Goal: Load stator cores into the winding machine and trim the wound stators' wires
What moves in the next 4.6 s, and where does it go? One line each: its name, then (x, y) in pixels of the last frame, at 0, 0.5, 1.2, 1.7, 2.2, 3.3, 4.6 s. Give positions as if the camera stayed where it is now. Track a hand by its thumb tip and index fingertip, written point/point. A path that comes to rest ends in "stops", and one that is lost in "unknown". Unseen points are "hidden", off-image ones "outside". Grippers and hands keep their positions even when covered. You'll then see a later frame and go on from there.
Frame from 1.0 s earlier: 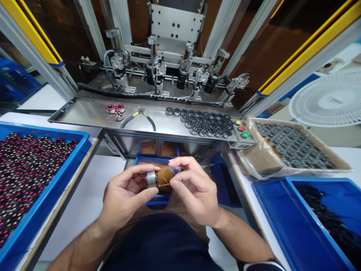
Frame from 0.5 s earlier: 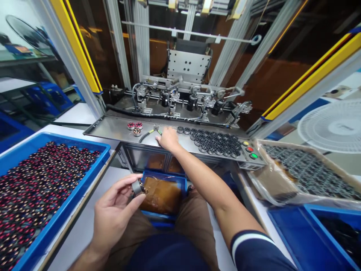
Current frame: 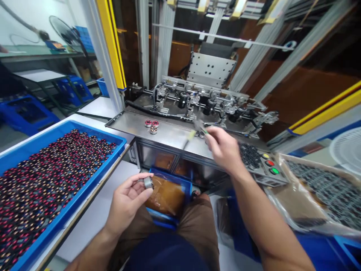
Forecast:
copper-wound stator: (148, 183) (159, 186) (179, 201) (180, 201) (181, 203) (181, 212) (184, 207)
green and black wire cutters: (199, 133) (215, 249) (206, 238) (206, 237) (207, 237) (204, 230) (215, 234)
left hand: (151, 188)/(148, 174) (162, 193)/(160, 177) (181, 209)/(179, 190) (182, 210)/(180, 190) (175, 205)/(180, 199) (174, 218)/(184, 209) (170, 213)/(188, 201)
right hand: (205, 137)/(201, 135) outside/(208, 234) (200, 262)/(190, 217) (198, 257)/(191, 220) (199, 259)/(190, 215) (196, 250)/(190, 211) outside/(201, 223)

